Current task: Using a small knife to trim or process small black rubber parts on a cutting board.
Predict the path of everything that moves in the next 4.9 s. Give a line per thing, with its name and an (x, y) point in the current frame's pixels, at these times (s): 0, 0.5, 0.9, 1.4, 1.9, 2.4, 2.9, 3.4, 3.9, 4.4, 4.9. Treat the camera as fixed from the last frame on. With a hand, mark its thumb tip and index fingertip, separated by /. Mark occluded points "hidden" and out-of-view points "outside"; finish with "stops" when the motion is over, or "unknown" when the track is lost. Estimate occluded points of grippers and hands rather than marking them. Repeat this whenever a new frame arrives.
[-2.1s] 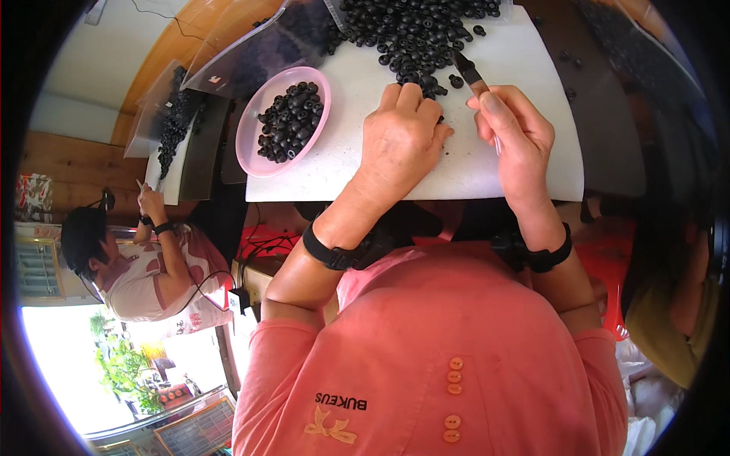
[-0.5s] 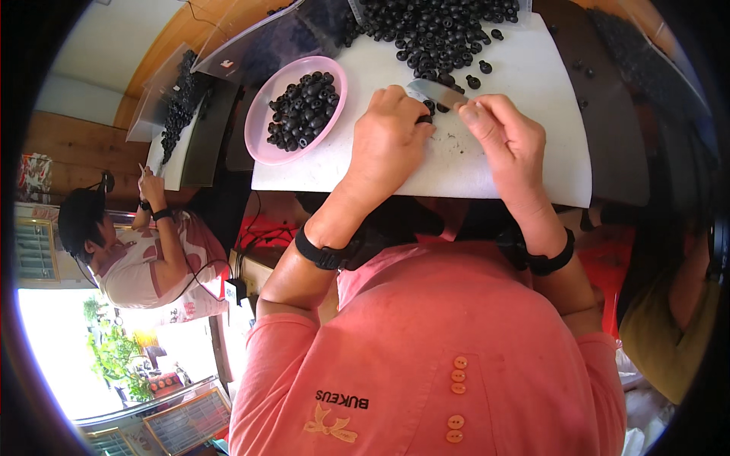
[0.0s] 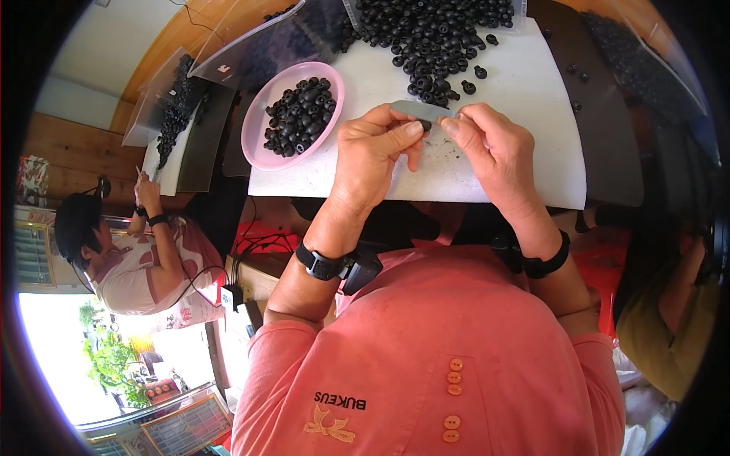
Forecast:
small metal knife: (433, 113) (433, 116) (435, 110) (430, 114) (428, 118) (426, 122) (426, 127) (422, 129) (462, 96) (455, 104) hidden
small black rubber part: (423, 125) (420, 128) (414, 127) (417, 130) (417, 131) (415, 134) (414, 137) hidden hidden hidden hidden
left hand: (415, 124)/(421, 121) (408, 126)/(414, 121) (405, 125)/(416, 116) (406, 125)/(417, 120) (409, 126)/(425, 105) (408, 130)/(425, 107) (406, 130)/(425, 112) (404, 127)/(421, 110) (348, 136)/(360, 115) outside (497, 217)/(529, 187)
right hand: (448, 121)/(466, 129) (447, 124)/(464, 126) (450, 121)/(462, 119) (446, 117)/(462, 135) (443, 119)/(459, 136) (440, 124)/(456, 136) (438, 127)/(455, 139) (437, 132)/(457, 140) (475, 108)/(473, 120) (471, 114)/(472, 122) (439, 125)/(453, 132)

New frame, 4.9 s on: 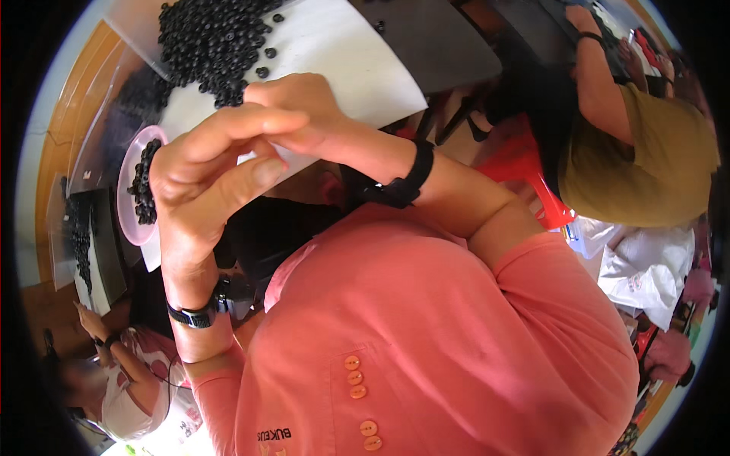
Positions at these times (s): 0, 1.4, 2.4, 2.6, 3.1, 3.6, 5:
small metal knife: hidden (259, 43) (269, 51) (267, 53) (240, 104) (241, 101) (239, 113)
left hand: (273, 166)/(294, 118) (350, 176)/(349, 168) (235, 131)/(230, 122) (238, 125)/(230, 118) (234, 126)/(236, 120) (229, 129)/(238, 118) (227, 131)/(233, 125)
right hand: (242, 121)/(265, 118) (266, 52)/(277, 78) (278, 55)/(282, 83) (278, 58)/(281, 84) (251, 103)/(276, 107) (251, 102)/(281, 108) (246, 111)/(281, 112)

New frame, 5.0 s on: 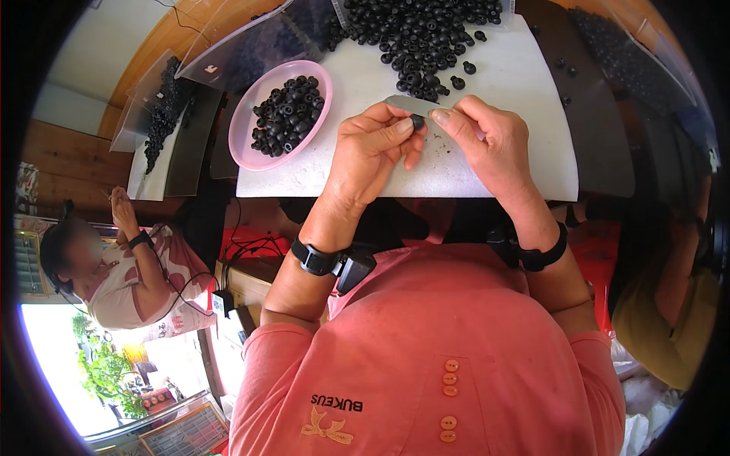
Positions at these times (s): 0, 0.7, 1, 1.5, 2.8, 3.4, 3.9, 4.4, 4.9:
small metal knife: (425, 108) (425, 111) (424, 111) (425, 112) (427, 111) (469, 98) (487, 86) (481, 86) (471, 90)
left hand: (407, 119)/(414, 116) (411, 121)/(424, 97) (410, 122)/(424, 97) (409, 121)/(423, 97) (403, 119)/(415, 96) (310, 98)/(316, 80) (438, 109)/(427, 98) (395, 130)/(403, 118) (403, 119)/(400, 105)
right hand: (437, 113)/(462, 132) (437, 114)/(464, 134) (436, 115)/(463, 135) (438, 116)/(464, 136) (441, 116)/(467, 137) (478, 106)/(476, 124) (499, 100)/(485, 114) (494, 99)/(482, 112) (482, 102)/(471, 109)

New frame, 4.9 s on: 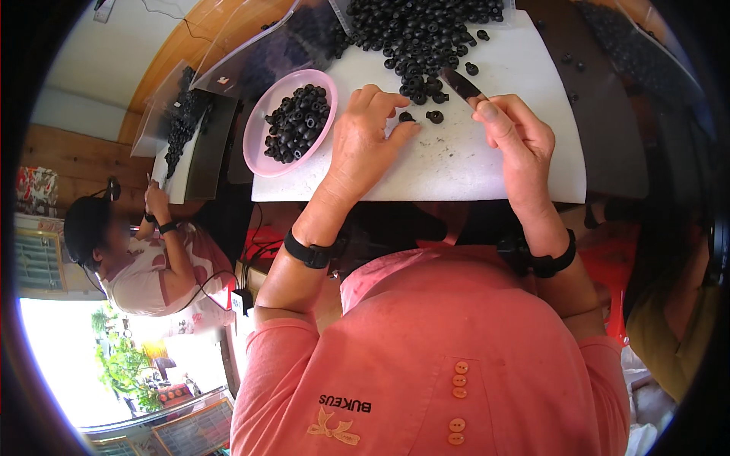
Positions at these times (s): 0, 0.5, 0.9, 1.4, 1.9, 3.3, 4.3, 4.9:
small metal knife: (470, 92) (470, 92) (467, 93) (434, 110) (433, 108) (428, 114) (423, 116) (422, 113)
small black rubber part: (406, 117) (402, 115) (408, 116) (417, 118) (414, 122) (418, 127) (418, 128) hidden
left hand: (409, 123)/(405, 110) (395, 130)/(392, 117) (405, 115)/(402, 103) (404, 114)/(413, 111) (404, 123)/(416, 113) (413, 127)/(426, 101) (411, 126)/(423, 105) (392, 119)/(401, 99)
right hand: (481, 105)/(472, 112) (481, 103)/(473, 112) (476, 105)/(472, 114) (449, 116)/(469, 132) (447, 114)/(468, 133) (440, 119)/(467, 137) stops

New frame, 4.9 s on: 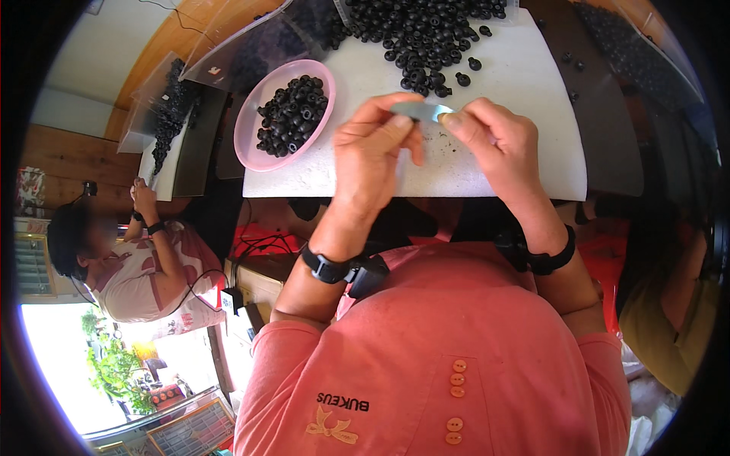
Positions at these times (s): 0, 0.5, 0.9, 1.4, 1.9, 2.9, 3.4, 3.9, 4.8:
small metal knife: (431, 112) (471, 87) (474, 88) (446, 99) (430, 108) (420, 112) (416, 111) (436, 113) (436, 117)
small black rubber part: hidden (441, 110) (444, 108) (422, 110) (424, 121) hidden hidden (430, 126) (432, 131)
left hand: (400, 116)/(410, 96) (337, 100)/(338, 85) (436, 119)/(440, 102) (416, 113)/(422, 102) (409, 122)/(416, 118) (403, 122)/(410, 110) (398, 124)/(408, 106) (422, 125)/(433, 99) (422, 128)/(433, 103)
right hand: (447, 116)/(470, 135) (483, 99)/(481, 113) (487, 102)/(484, 116) (461, 108)/(475, 126) (446, 118)/(470, 134) (438, 119)/(460, 128) (435, 120)/(459, 132) (453, 119)/(476, 137) (451, 122)/(476, 139)

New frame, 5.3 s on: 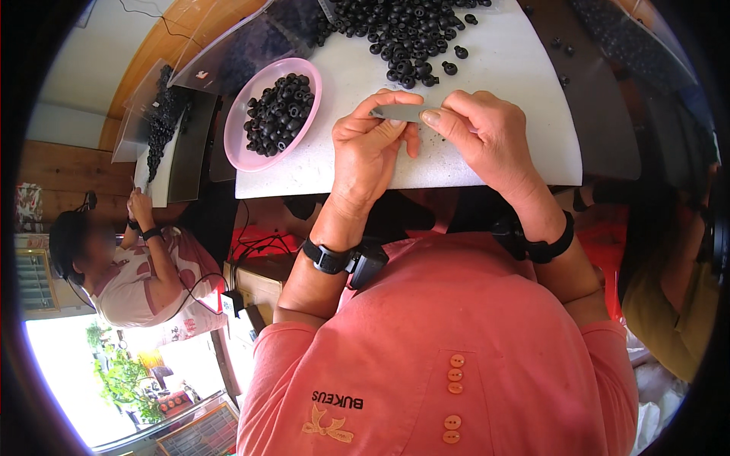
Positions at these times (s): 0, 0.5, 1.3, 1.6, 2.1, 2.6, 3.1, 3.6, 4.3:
small metal knife: (413, 113) (416, 102) (481, 74) (499, 70) (494, 74) (487, 74) (463, 74) (425, 87) (420, 96)
small black rubber part: hidden hidden hidden hidden (412, 74) (400, 111) (407, 97) (412, 99) (415, 109)
left hand: (404, 115)/(415, 95) (404, 115)/(413, 90) (291, 99)/(293, 80) (378, 94)/(375, 80) (410, 85)/(408, 71) (383, 128)/(385, 110) (400, 105)/(404, 89) (405, 102)/(411, 99) (403, 109)/(415, 101)
right hand: (429, 113)/(458, 127) (432, 105)/(460, 122) (491, 82)/(478, 101) (506, 83)/(488, 96) (509, 86)/(487, 101) (500, 86)/(480, 99) (475, 86)/(468, 100) (438, 98)/(463, 115) (435, 100)/(459, 118)

